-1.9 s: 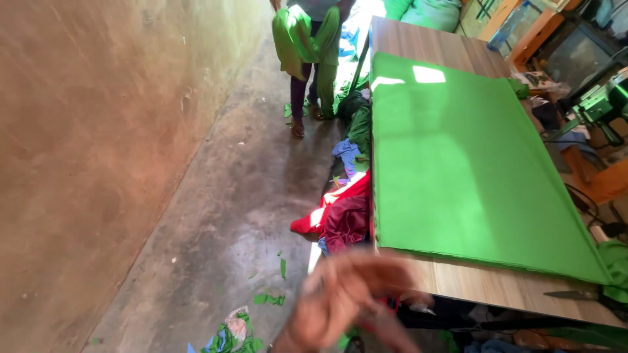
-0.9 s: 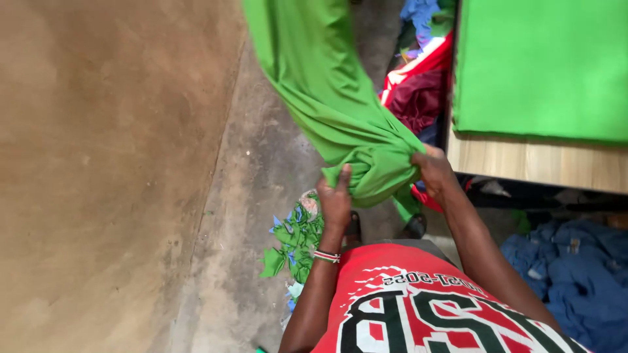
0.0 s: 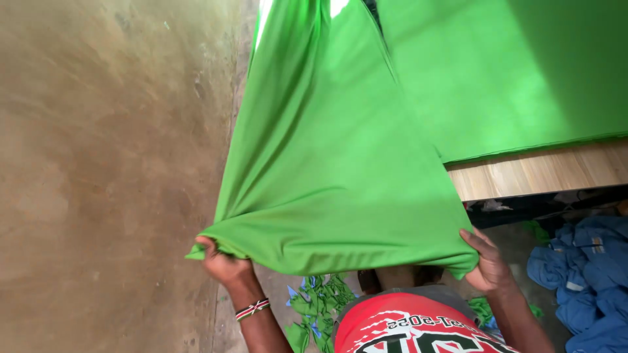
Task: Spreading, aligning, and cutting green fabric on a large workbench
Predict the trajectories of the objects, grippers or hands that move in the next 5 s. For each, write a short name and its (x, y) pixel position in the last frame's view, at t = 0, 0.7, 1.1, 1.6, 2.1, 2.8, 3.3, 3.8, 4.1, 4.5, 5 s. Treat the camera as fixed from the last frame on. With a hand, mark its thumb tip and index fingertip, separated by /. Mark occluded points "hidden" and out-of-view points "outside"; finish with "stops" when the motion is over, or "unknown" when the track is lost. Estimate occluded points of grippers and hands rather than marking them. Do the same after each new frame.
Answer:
green fabric sheet: (329, 157) (378, 134) (367, 112) (349, 102) (344, 110) (361, 104) (374, 102) (378, 99) (384, 94) (389, 81) (402, 83)
left hand: (200, 237)/(214, 231) (351, 215)/(360, 201) (420, 173)/(426, 163) (433, 155)/(430, 149) (367, 119)/(349, 125) (331, 145)/(338, 143) (363, 154)/(358, 158) (382, 151)/(376, 156) (382, 152)/(377, 157) (390, 143)/(384, 151) (389, 148)/(391, 149)
right hand: (460, 236)/(446, 222) (401, 202)/(396, 193) (380, 233)/(377, 228) (401, 210)/(396, 212) (370, 194)/(376, 208) (403, 165)/(405, 164) (402, 148)/(401, 153) (401, 161)/(397, 158) (417, 143)/(413, 145) (397, 150)/(397, 148) (398, 156)/(396, 154)

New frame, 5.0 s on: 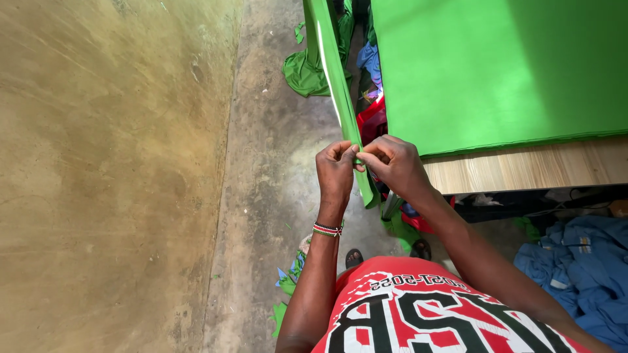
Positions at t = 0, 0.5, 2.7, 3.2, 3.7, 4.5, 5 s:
green fabric sheet: (336, 88) (337, 89) (131, 57) (278, 36) outside (486, 1) (480, 33)
right hand: (362, 154)/(361, 152) (360, 160)/(356, 158) (338, 205)/(343, 196) (441, 124)/(437, 122) outside outside outside

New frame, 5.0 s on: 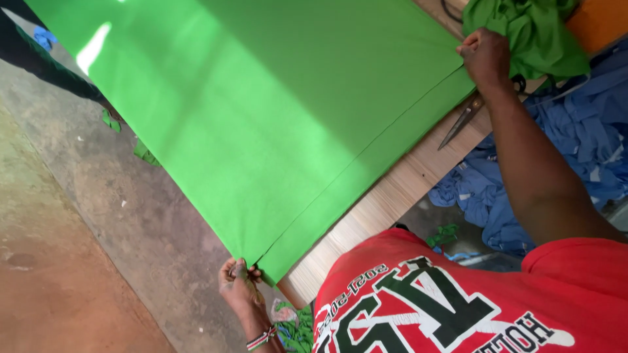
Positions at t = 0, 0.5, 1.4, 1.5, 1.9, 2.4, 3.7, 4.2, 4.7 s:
green fabric sheet: (255, 108) (282, 138) (294, 144) (292, 144) (302, 148) (311, 120) (287, 85) (282, 77) (279, 65)
left hand: (239, 261)/(236, 260) (253, 273)/(252, 274) (259, 276)/(259, 279) (259, 276)/(259, 278) (250, 274)/(249, 275) (258, 228)/(227, 228) (247, 248)/(228, 249) (258, 222)/(227, 233) (256, 220)/(226, 231)
right hand: (457, 48)/(466, 47) (474, 60)/(481, 59) (481, 64)/(488, 62) (481, 63)/(489, 61) (479, 60)/(486, 58) (486, 63)/(489, 55) (366, 90)/(373, 62) stops

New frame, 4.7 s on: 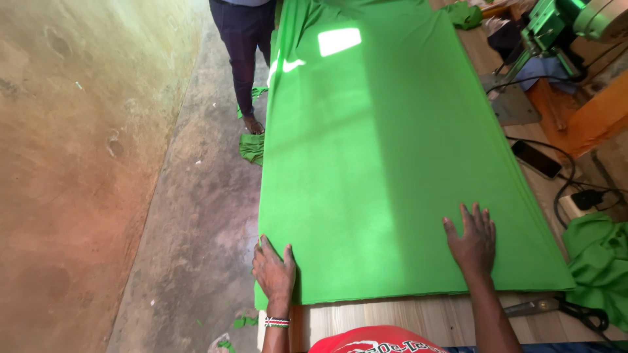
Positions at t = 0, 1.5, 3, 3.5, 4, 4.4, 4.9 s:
left hand: (288, 246)/(261, 237) (285, 240)/(262, 235) (324, 239)/(300, 221) (320, 243)/(292, 224) (315, 243)/(288, 225) (315, 245)/(291, 228) (304, 250)/(282, 235)

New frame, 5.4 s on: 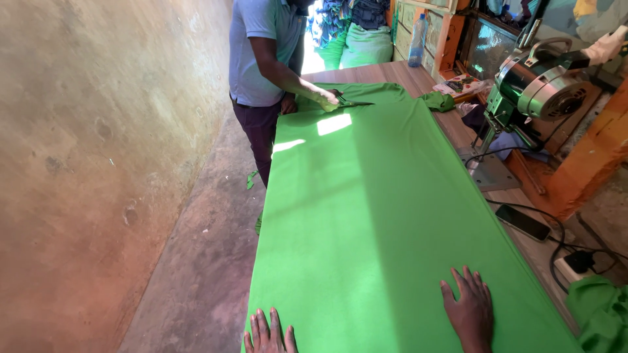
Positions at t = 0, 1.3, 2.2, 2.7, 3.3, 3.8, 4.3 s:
left hand: (290, 326)/(272, 309) (291, 333)/(272, 313) outside outside outside outside outside
right hand: (442, 285)/(454, 269) (449, 288)/(455, 274) outside outside outside outside outside

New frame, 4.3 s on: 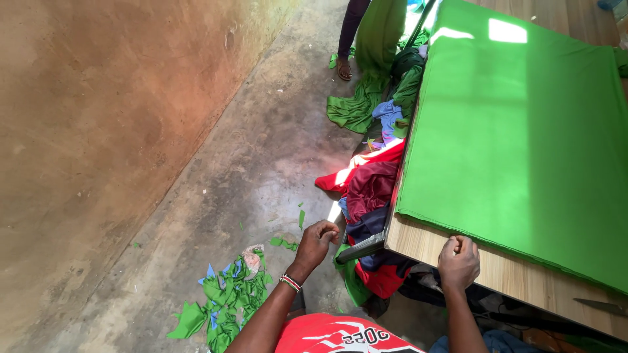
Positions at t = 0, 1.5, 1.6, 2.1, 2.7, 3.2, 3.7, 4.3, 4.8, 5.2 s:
long green fabric length: (375, 59) (375, 59) (375, 59) (375, 205) (316, 183) (370, 193) (379, 176) (312, 177) (289, 159) (321, 136)
left hand: (332, 232)/(338, 234) (339, 239)/(342, 240) (324, 211)/(324, 210) (378, 159)/(377, 150) (341, 272)/(348, 265) (339, 259)/(331, 253) (357, 276)/(353, 279) (174, 209)/(187, 229) (148, 164)/(160, 181) (252, 191)/(255, 194)
right hand: (454, 240)/(454, 240) (450, 249)/(449, 243) (448, 243)/(446, 238) (446, 165)/(401, 154) (344, 260)/(356, 238) (357, 258)/(357, 243) (368, 236)/(368, 227) (346, 285)/(345, 281) (367, 275)/(367, 266) (319, 266)/(320, 265)

